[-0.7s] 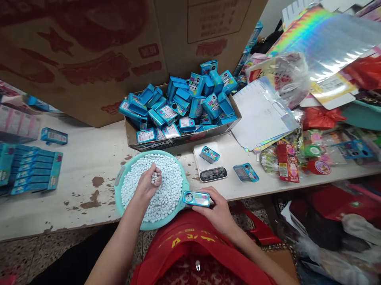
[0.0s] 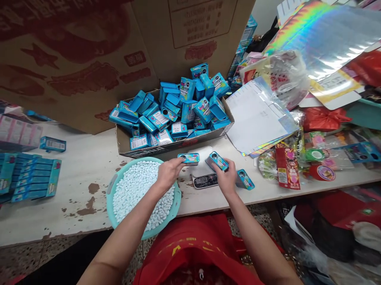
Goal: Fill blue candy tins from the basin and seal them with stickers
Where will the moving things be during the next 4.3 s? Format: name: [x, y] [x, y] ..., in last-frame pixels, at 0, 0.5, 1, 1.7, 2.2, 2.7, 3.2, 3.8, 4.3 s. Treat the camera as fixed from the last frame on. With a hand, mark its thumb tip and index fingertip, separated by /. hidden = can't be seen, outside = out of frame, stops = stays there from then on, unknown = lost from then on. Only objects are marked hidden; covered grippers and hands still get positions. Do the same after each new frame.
blue candy tin: [217, 162] [208, 158] stops
blue candy tin: [189, 159] [180, 185] [164, 197] [175, 201] [208, 216] [222, 207] [229, 207] [232, 207] [232, 206]
left hand: [186, 164]/[187, 164] [164, 186]/[167, 186] [141, 176]/[155, 186] [138, 182]/[142, 184] [145, 178]/[143, 183] [144, 169]/[142, 177] [204, 133]/[200, 144] [203, 131]/[203, 142] [195, 130]/[197, 142]
right hand: [215, 163]/[221, 160] [178, 194]/[182, 184] [157, 205]/[166, 196] [164, 213]/[172, 195] [206, 225]/[209, 215] [221, 214]/[223, 206] [228, 214]/[230, 206] [232, 213]/[233, 205] [232, 212]/[234, 205]

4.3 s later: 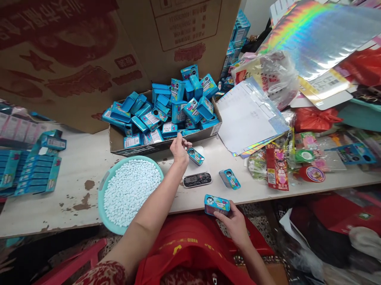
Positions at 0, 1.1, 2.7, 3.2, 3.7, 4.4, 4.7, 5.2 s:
blue candy tin: [195, 156] [193, 152] [74, 157] [101, 145] stops
blue candy tin: [217, 205] [218, 203] [192, 160] stops
left hand: [179, 130]/[182, 142] [204, 160]/[204, 161] [80, 153]/[61, 158] [98, 141]/[88, 144] [157, 169]/[155, 168] [140, 153]/[143, 162] [175, 136]/[178, 148] [175, 136]/[181, 146]
right hand: [215, 210]/[218, 203] [216, 208]/[219, 202] [196, 176]/[203, 166] [213, 200]/[218, 198] [223, 199]/[229, 200] [212, 197]/[214, 197] [219, 201]/[221, 201] [222, 200]/[223, 200]

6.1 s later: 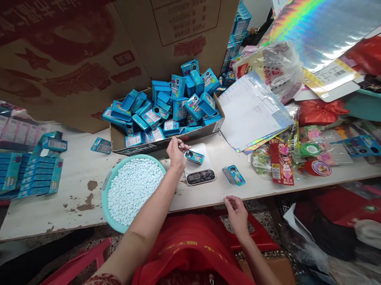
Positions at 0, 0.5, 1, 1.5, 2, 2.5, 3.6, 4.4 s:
blue candy tin: [194, 157] [194, 157] [194, 157] [194, 157] [128, 151] hidden [96, 157] [96, 157]
blue candy tin: [233, 175] [233, 175] [233, 175] [233, 175] [206, 163] [201, 161] [154, 177] [161, 177]
left hand: [173, 134]/[180, 143] [183, 152]/[185, 151] [188, 152]/[189, 150] [182, 152]/[183, 151] [117, 161]/[118, 160] unknown
right hand: [226, 199]/[226, 198] [228, 200]/[229, 200] [228, 200]/[229, 200] [234, 189]/[245, 185] [202, 166]/[209, 161] [218, 182]/[224, 178] [150, 183]/[153, 173] [156, 183]/[159, 174]

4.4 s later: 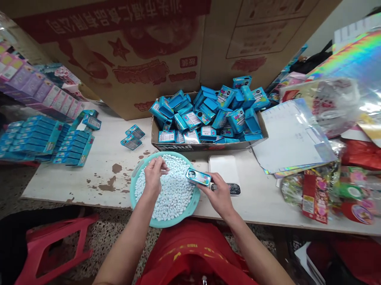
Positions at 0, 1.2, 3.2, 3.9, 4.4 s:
blue candy tin: [198, 177] [229, 171] [199, 192] [232, 170] [232, 170]
left hand: [162, 156]/[164, 163] [181, 167]/[178, 172] [181, 170]/[184, 172] [177, 174]/[174, 172] [188, 175]/[184, 173]
right hand: [199, 183]/[202, 174] [256, 187]/[255, 181] [205, 199]/[205, 188] [239, 182]/[245, 170] [270, 184]/[268, 182]

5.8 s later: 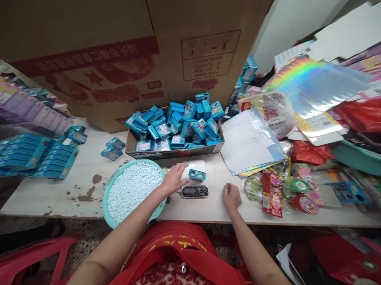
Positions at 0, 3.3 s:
blue display tray of tins: [57, 162] [80, 192]
left hand: [188, 179]/[189, 166] [64, 200]/[69, 187]
right hand: [226, 185]/[225, 183] [78, 197]/[87, 190]

